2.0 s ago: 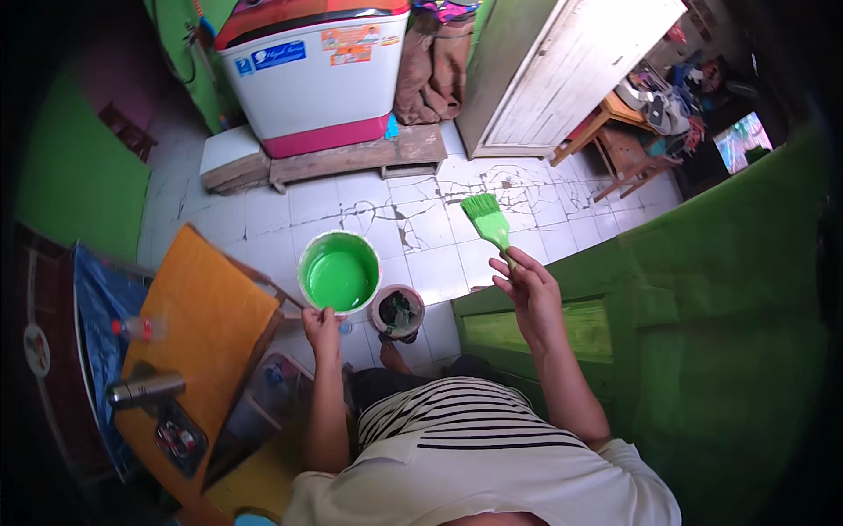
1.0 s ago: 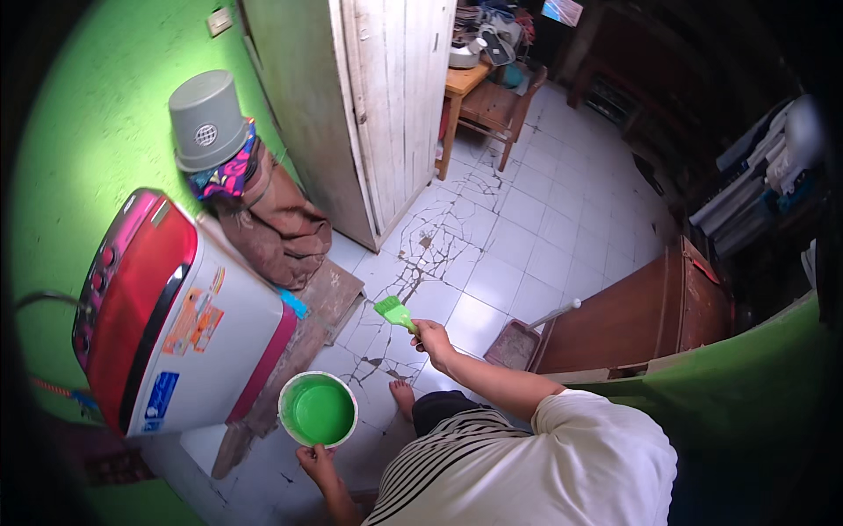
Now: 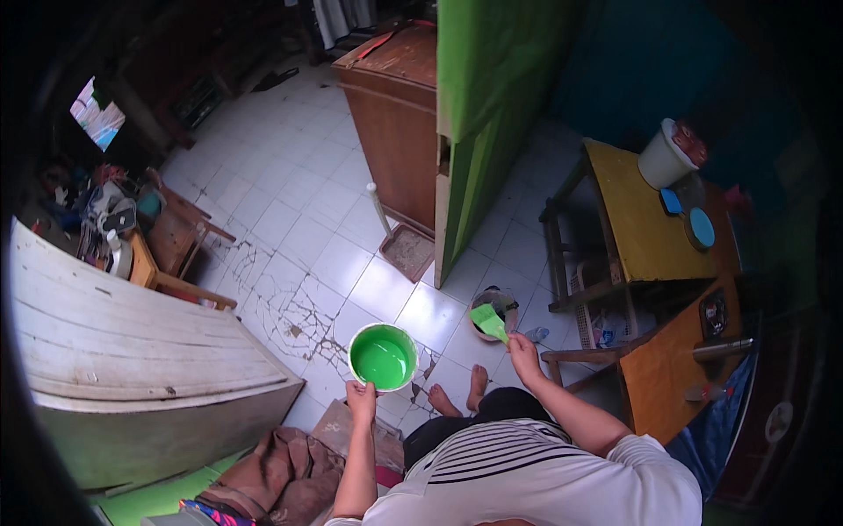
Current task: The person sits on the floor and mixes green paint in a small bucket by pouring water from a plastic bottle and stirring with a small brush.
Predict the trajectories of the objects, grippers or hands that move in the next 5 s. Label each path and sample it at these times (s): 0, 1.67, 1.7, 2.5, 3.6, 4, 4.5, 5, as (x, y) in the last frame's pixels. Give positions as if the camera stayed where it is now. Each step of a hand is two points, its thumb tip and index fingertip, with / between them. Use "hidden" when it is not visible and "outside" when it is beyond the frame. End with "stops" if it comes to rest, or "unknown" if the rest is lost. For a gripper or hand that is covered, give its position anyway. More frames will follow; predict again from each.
small white bucket of green paint: (382, 358) (515, 365) (516, 366) (511, 365) (512, 358) stops
green paintbrush: (491, 323) (554, 365) (554, 364) (535, 341) (516, 368) (516, 367) (516, 360) (522, 358)
left hand: (370, 382)/(362, 384) (494, 363)/(491, 357) (494, 364)/(492, 358) (498, 364)/(496, 359) (487, 281)/(487, 282) (488, 283)/(488, 285) (484, 281)/(484, 282) (490, 307)/(494, 306)
right hand: (511, 339)/(507, 337) (549, 375)/(546, 383) (550, 375)/(547, 383) (530, 350)/(532, 359) (519, 375)/(520, 374) (517, 374)/(519, 371) (519, 365)/(522, 363) (524, 355)/(527, 358)

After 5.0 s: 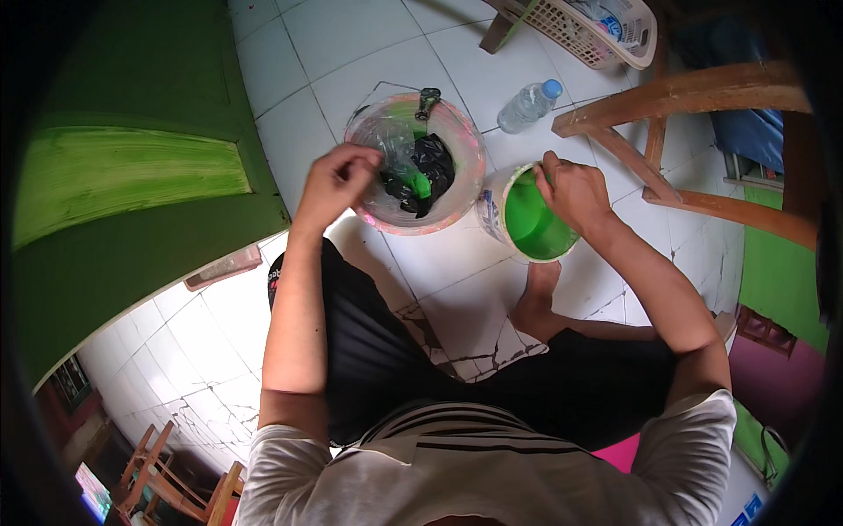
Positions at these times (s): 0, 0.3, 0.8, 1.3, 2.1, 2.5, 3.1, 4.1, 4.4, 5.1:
clear plastic bag of green paint: (404, 164) (404, 164) (400, 166) (405, 170) (399, 169) (399, 166) (387, 164) (557, 289) (553, 284) (560, 294)
left hand: (371, 163)/(376, 152) (398, 212)/(403, 197) (382, 212)/(383, 204) (387, 202)/(384, 190) (381, 220)/(379, 212) (382, 211)/(378, 205) (358, 138)/(366, 129) (569, 286)/(568, 270) (567, 274)/(561, 263) (571, 267)/(568, 270)
right hand: (543, 172)/(553, 172) (460, 202)/(446, 194) (414, 173)/(432, 164) (412, 169)/(418, 172) (419, 189)/(415, 187) (423, 182)/(421, 177) (426, 162)/(423, 155) (582, 229)/(573, 227) (563, 235)/(560, 232) (550, 241)/(560, 246)

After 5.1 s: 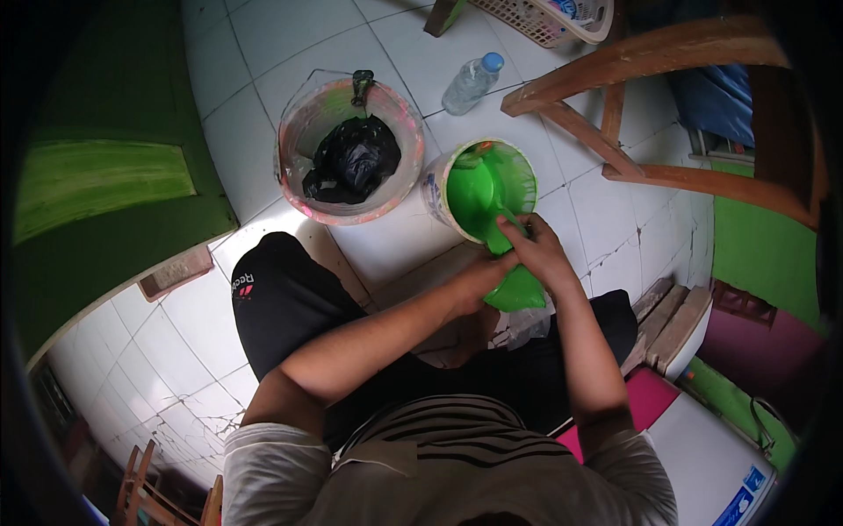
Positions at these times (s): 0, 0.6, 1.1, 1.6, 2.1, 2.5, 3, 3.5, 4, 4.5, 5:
left hand: (525, 247)/(524, 251) (527, 243)/(535, 268) (513, 231)/(529, 275) (515, 234)/(534, 273) (514, 235)/(532, 271) stops
right hand: (500, 220)/(513, 226) (523, 219)/(510, 228) (518, 219)/(512, 228) stops

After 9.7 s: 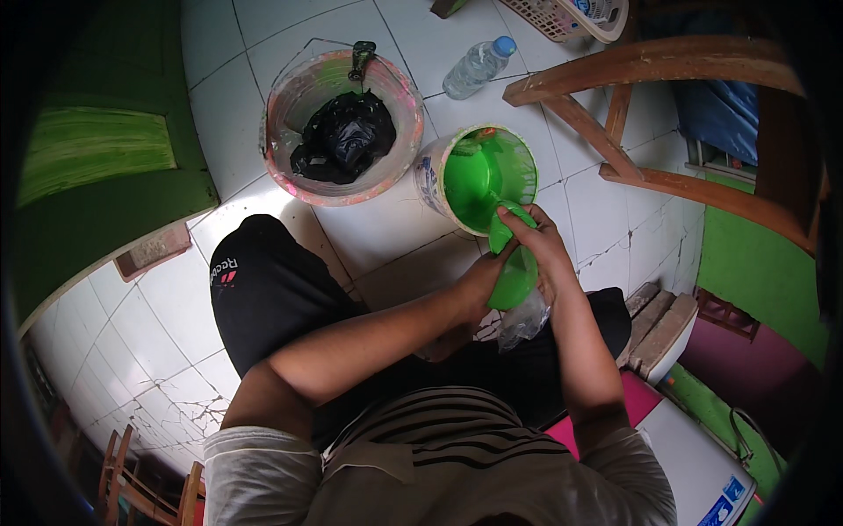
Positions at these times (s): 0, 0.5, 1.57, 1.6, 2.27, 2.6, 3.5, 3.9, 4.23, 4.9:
clear plastic bag of green paint: (514, 274) (515, 274) (508, 270) (507, 270) (511, 275) (512, 275) (502, 268) (499, 258) (502, 261) (499, 204)
left hand: (516, 234)/(528, 254) (514, 234)/(528, 253) (527, 246)/(519, 254) (527, 246)/(520, 255) (524, 249)/(522, 264) (524, 246)/(522, 261) (516, 240)/(513, 252) (514, 237)/(511, 241) (525, 244)/(511, 235) (518, 238)/(495, 170)
right hand: (502, 209)/(507, 213) (505, 214)/(509, 216) (506, 207)/(504, 211) (506, 206)/(503, 211) (504, 204)/(501, 209) (504, 202)/(503, 207) (506, 198)/(504, 202) (503, 197)/(502, 196) (512, 198)/(512, 201) (534, 163)/(535, 159)

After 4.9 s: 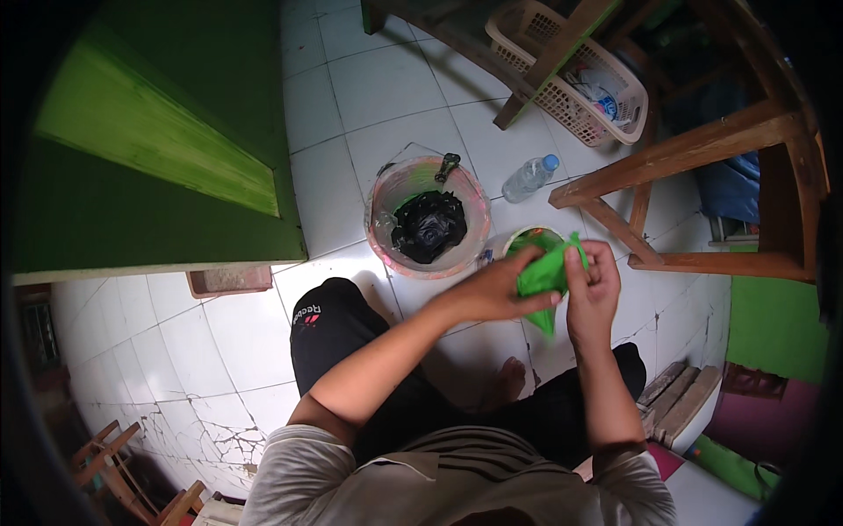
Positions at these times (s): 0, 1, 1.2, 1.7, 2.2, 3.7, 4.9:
clear plastic bag of green paint: (544, 277) (425, 211) (418, 214) (424, 219) (427, 220) (426, 212) (426, 212)
clear water bottle with blue cap: (529, 179) (529, 179) (529, 179) (529, 179) (529, 179) (522, 171) (521, 254)
left hand: (555, 303)/(541, 259) (388, 186)/(364, 176) (381, 188)/(358, 179) (386, 190)/(365, 184) (393, 190)/(373, 184) (535, 185)/(520, 152) (528, 274)/(505, 229)
right hand: (567, 251)/(568, 249) (424, 210)/(429, 209) (420, 219)/(426, 215) (431, 239)/(431, 232) (445, 240)/(444, 227) (584, 201)/(596, 187) (538, 251)/(597, 189)

